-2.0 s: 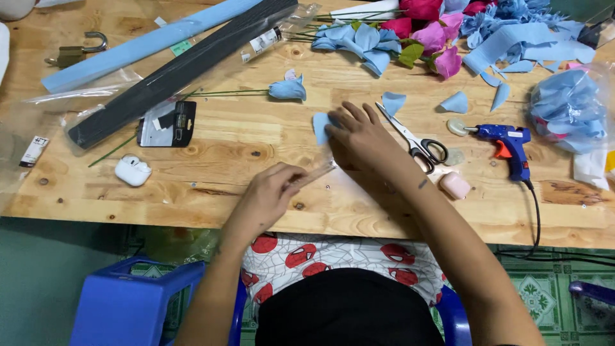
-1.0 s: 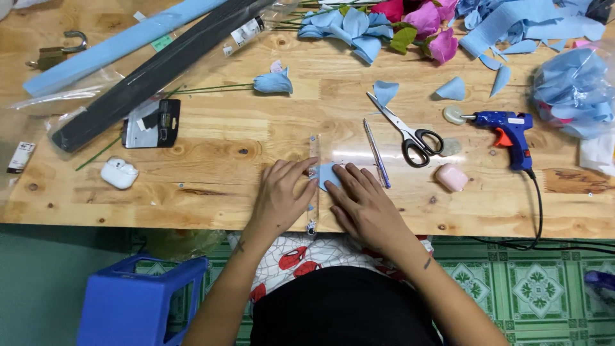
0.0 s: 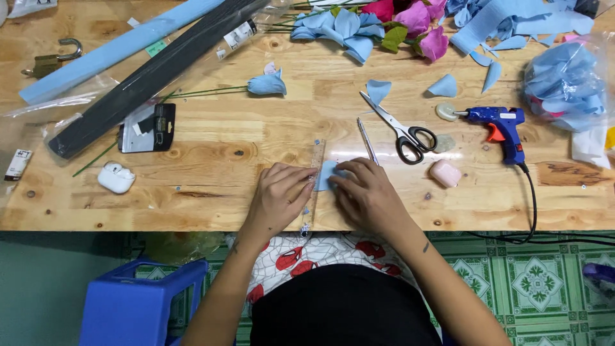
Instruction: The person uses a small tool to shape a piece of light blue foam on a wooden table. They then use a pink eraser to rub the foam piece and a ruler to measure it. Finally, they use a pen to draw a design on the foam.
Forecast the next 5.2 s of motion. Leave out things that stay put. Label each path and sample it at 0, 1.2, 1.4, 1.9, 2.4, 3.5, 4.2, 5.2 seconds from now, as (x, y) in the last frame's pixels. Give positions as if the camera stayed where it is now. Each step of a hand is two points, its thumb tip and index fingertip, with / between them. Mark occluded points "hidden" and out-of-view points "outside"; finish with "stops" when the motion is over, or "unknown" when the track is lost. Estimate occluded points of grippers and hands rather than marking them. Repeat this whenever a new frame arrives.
light blue petal-shaped piece: (329, 176) (329, 181) (327, 181) (329, 178) (331, 171) (271, 158) (323, 163) (336, 180)
clear plastic ruler: (312, 188) (317, 189) (319, 188) (320, 183) (318, 179) (275, 185) (279, 208) (289, 203)
left hand: (313, 184)/(317, 173) (319, 184)/(321, 171) (311, 181)/(319, 168) (310, 212)/(320, 190) (305, 228)/(321, 201) (282, 194)/(285, 187) (292, 216)/(291, 207) (296, 209)/(303, 199)
right hand: (337, 188)/(330, 178) (335, 194)/(332, 180) (336, 192)/(332, 179) (337, 190)/(332, 178) (338, 179)/(334, 170) (333, 186)/(324, 170) (335, 173)/(334, 161) (343, 198)/(333, 187)

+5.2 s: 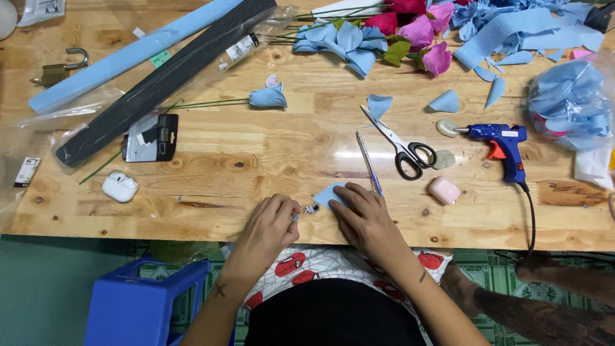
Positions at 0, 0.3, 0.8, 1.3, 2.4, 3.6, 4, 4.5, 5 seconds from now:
clear plastic ruler: (284, 218) (290, 211) (296, 204) stops
blue ballpoint pen: (369, 164) (369, 164) (369, 164) (369, 164) (366, 164) (341, 157) stops
left hand: (291, 224)/(298, 215) (308, 214)/(316, 209) (315, 208)/(322, 201) (318, 214)/(324, 202) (331, 208)/(324, 199) (323, 206)/(322, 196) stops
right hand: (339, 213)/(328, 203) (341, 213)/(341, 205) (344, 207)/(342, 200) (339, 209)/(335, 203) (370, 181)/(358, 154) (323, 172)/(324, 173) stops

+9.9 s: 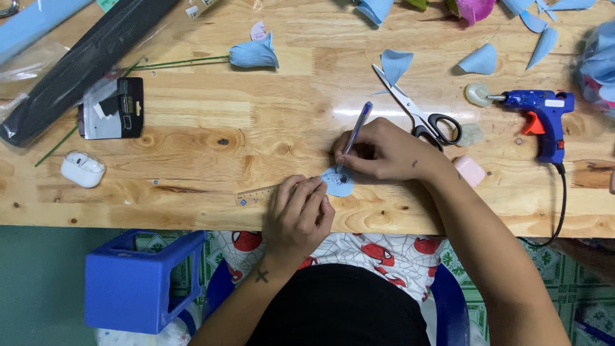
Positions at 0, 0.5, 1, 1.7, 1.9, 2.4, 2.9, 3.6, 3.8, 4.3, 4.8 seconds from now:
blue ballpoint pen: (354, 136) (355, 137) (354, 138) (349, 136) (349, 135) (378, 125) (390, 138) (360, 132) (357, 132) (349, 129) (345, 130)
left hand: (325, 195)/(325, 185) (324, 195)/(324, 185) (324, 196)/(325, 185) (325, 196)/(326, 184) (325, 195)/(325, 185) (326, 194)/(326, 181) (324, 188)/(326, 170) stops
right hand: (337, 159)/(340, 163) (338, 159)/(340, 162) (339, 160)/(344, 163) (334, 158)/(346, 165) (334, 158)/(348, 165) (353, 141)/(349, 146) (369, 153)/(362, 153) (346, 151)/(340, 154) (345, 150)/(339, 153) (344, 153)/(337, 154) (340, 151)/(335, 155)

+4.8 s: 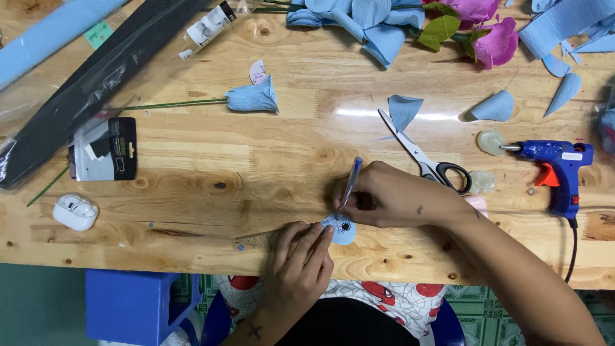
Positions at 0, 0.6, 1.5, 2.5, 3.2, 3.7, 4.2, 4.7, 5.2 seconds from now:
blue ballpoint pen: (348, 188) (354, 188) (354, 188) (355, 188) (383, 200) stops
right hand: (342, 213)/(337, 215) (348, 214)/(342, 215) (349, 213)/(344, 214) (347, 213)/(340, 214) (363, 217)/(353, 214) stops

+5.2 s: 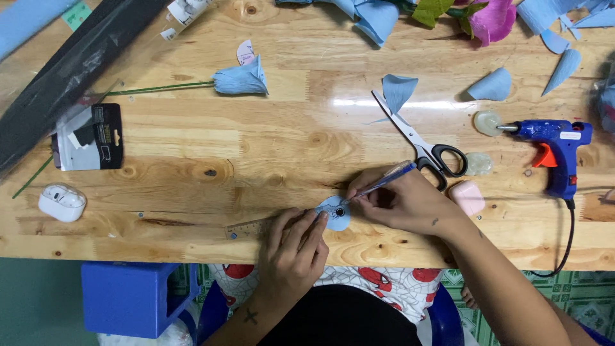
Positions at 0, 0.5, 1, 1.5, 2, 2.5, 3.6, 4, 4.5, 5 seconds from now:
blue ballpoint pen: (380, 184) (383, 190) (383, 195) (398, 249) (386, 257) (382, 257) (389, 253) (389, 252) (391, 246) (391, 246)
right hand: (355, 202)/(349, 201) (359, 212)/(353, 206) (362, 216)/(352, 209) (369, 237)/(364, 234) (360, 242)/(358, 240) (357, 243)/(353, 238) (364, 237)/(359, 236) (364, 238)/(359, 237) (367, 230)/(361, 230) (365, 232)/(360, 228)

